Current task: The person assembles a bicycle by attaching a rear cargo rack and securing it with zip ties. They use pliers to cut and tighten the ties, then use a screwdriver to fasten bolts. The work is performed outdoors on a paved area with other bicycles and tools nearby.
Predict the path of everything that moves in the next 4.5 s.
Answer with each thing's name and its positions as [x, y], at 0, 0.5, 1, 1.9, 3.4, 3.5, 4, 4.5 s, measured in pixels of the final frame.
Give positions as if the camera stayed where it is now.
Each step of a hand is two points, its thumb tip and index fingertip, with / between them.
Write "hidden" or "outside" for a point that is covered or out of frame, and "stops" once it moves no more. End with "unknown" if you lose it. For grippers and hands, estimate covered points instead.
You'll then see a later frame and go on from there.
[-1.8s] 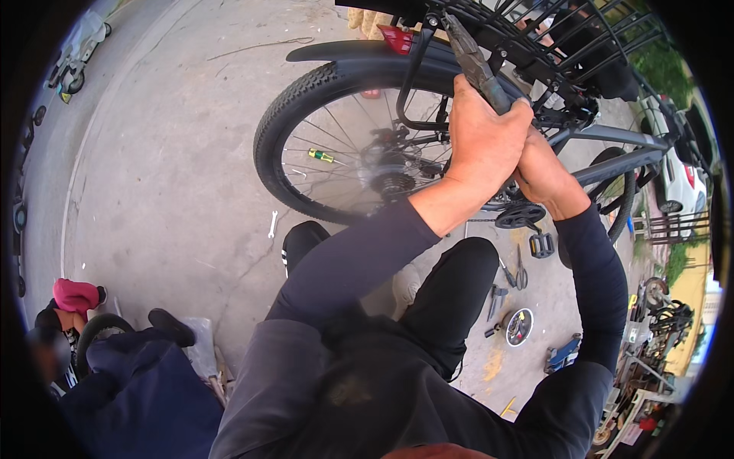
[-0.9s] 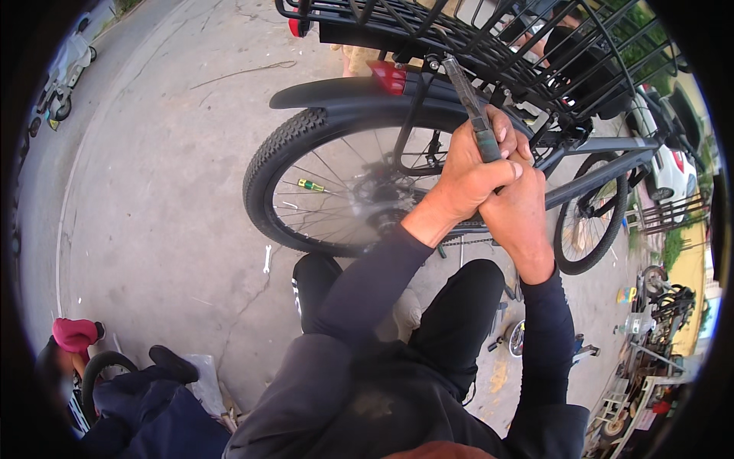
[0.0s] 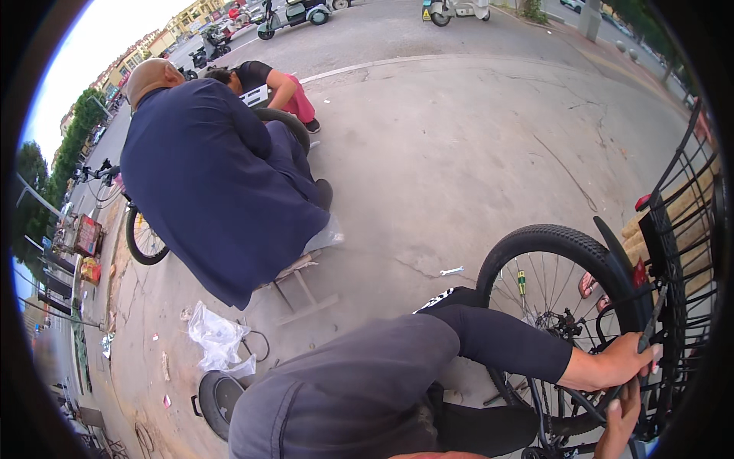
pliers with dark green handles: [651, 324] [633, 321] [629, 330] [631, 326] [631, 328] [632, 327] [633, 331] [633, 333]
left hand: [659, 347]/[643, 362] [651, 340]/[625, 367] [648, 342]/[625, 358] [644, 341]/[627, 359] [668, 240]/[664, 240] [668, 242]/[664, 241] [667, 234]/[661, 243] [671, 250]/[664, 256]
right hand: [613, 399]/[628, 376] [639, 365]/[621, 346] [627, 366]/[598, 359] [608, 367]/[591, 352] [621, 363]/[595, 335] [624, 360]/[597, 334] [611, 378]/[599, 353] [609, 373]/[596, 356]

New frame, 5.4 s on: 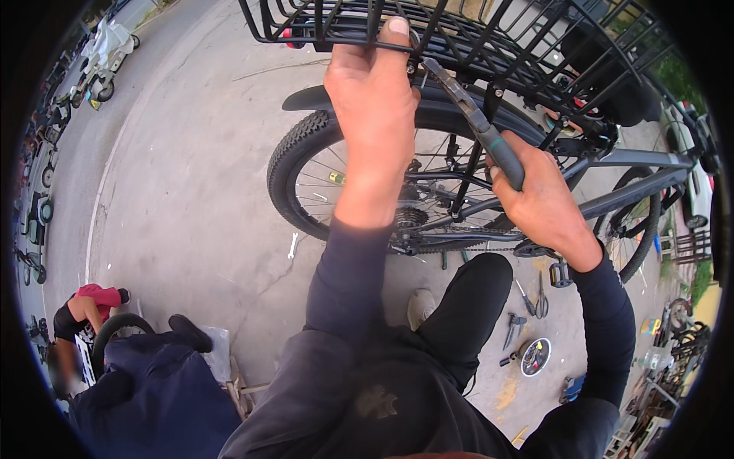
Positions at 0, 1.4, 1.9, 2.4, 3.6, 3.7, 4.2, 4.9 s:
pliers with dark green handles: [479, 124] [491, 311] [419, 313] [412, 320] [469, 331] [466, 334] [461, 331] [452, 333]
right hand: [499, 172]/[499, 161] [499, 321]/[503, 318] [423, 320]/[424, 307] [414, 332]/[421, 319] [462, 355]/[449, 344] [459, 356]/[445, 348] [447, 352]/[437, 344] [438, 339]/[432, 343]

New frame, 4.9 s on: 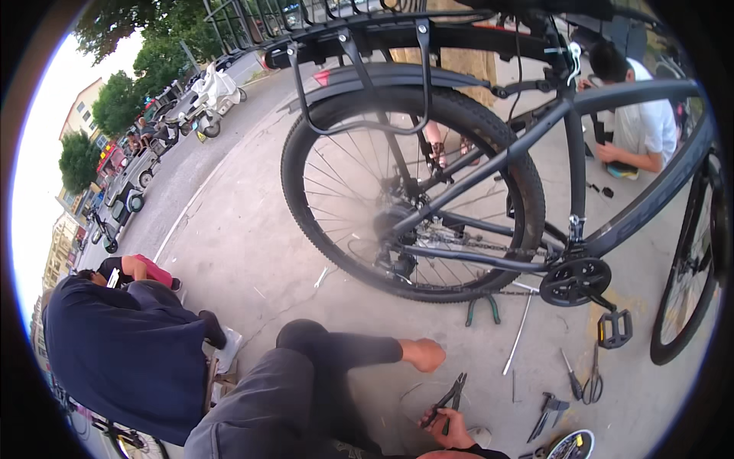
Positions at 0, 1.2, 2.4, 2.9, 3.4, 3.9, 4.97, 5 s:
pliers with dark green handles: [452, 397] [468, 398] [468, 398] hidden hidden hidden hidden hidden
short piece of silver wire: hidden [494, 228] [340, 169] [276, 288] [367, 228] [407, 162] [413, 134] [409, 134]
left hand: [428, 365]/[427, 364] [465, 238]/[461, 225] [338, 158]/[312, 193] [266, 279]/[265, 307] [356, 216]/[364, 259] [398, 143]/[379, 182] [412, 148]/[426, 106] [410, 149]/[425, 106]
right hand: [441, 408]/[432, 411] [514, 255]/[514, 242] [340, 194]/[342, 185] [267, 300]/[280, 300] [357, 236]/[371, 239] [429, 187]/[428, 167] [392, 122]/[388, 124] [384, 125]/[380, 123]

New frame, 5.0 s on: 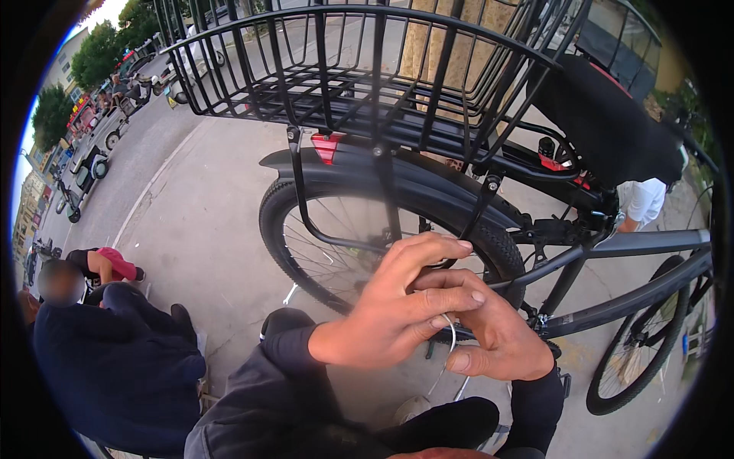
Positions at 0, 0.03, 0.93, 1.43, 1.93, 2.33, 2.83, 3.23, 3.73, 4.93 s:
short piece of silver wire: [452, 333] [449, 335] [369, 347] [400, 289] [429, 270] [454, 252] [450, 231] [436, 238] [445, 168] [433, 148]
left hand: [440, 316]/[473, 299] [438, 316]/[473, 299] [339, 328]/[367, 330] [367, 285]/[398, 269] [396, 280]/[434, 248] [390, 214]/[412, 194] [372, 167]/[372, 139] [370, 148]/[385, 114] [372, 134]/[390, 108] [378, 137]/[381, 119]
right hand: [447, 367]/[423, 285] [439, 373]/[416, 286] [346, 374]/[327, 302] [397, 301]/[400, 273] [411, 290]/[418, 271] [451, 266]/[442, 239] [450, 247]/[438, 222] [437, 265]/[424, 243] [450, 183]/[431, 163] [434, 159]/[435, 160]

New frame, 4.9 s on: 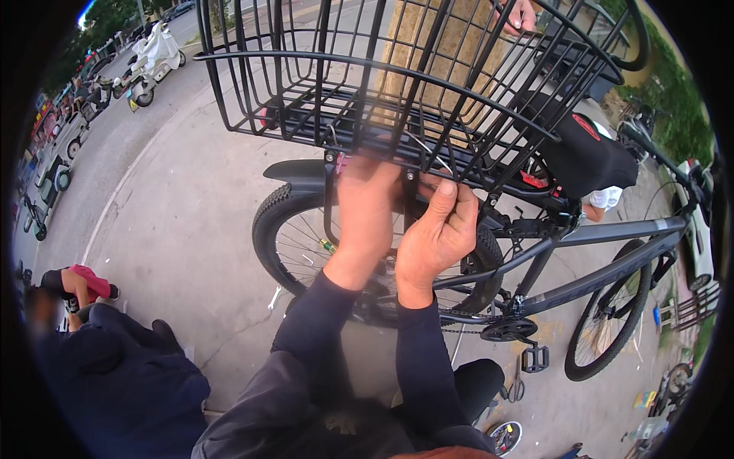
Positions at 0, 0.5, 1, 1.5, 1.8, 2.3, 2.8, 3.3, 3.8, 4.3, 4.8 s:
short piece of silver wire: [443, 166] [444, 180] [438, 176] [433, 169] [432, 171] [432, 171] [431, 246] [446, 190] [461, 113] [469, 39] [453, 63]
left hand: [396, 155]/[395, 138] [405, 203]/[399, 179] [395, 186]/[393, 112] [390, 174]/[400, 108] [393, 174]/[405, 115] [387, 178]/[396, 121] [423, 274]/[419, 240] [414, 285]/[412, 269] [374, 212]/[365, 196] [397, 180]/[402, 166] [387, 170]/[390, 150]
right hand: [446, 178]/[442, 176] [453, 183]/[459, 177] [442, 182]/[450, 177] [434, 181]/[442, 172] [429, 178]/[432, 167] [415, 177]/[415, 163] [410, 260]/[414, 247] [433, 300]/[442, 247] unknown

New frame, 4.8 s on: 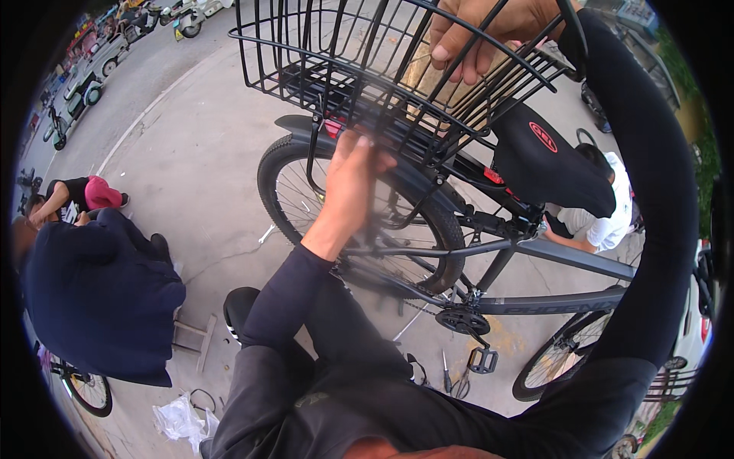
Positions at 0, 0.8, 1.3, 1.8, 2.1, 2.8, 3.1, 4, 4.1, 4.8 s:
short piece of silver wire: [429, 64] [410, 109] [400, 119] [396, 139] [391, 151] [398, 119] [395, 120] [391, 136] [390, 135] [382, 134]
left hand: [366, 141]/[375, 126] [375, 142]/[382, 124] [369, 141]/[380, 127] [370, 149]/[381, 146] [370, 146]/[379, 138] [373, 143]/[378, 139] [371, 149]/[376, 138] [370, 144]/[380, 106] [367, 145]/[379, 107] [362, 145]/[370, 100]
right hand: [445, 55]/[452, 64] [410, 91]/[432, 103] [386, 100]/[405, 108] unknown

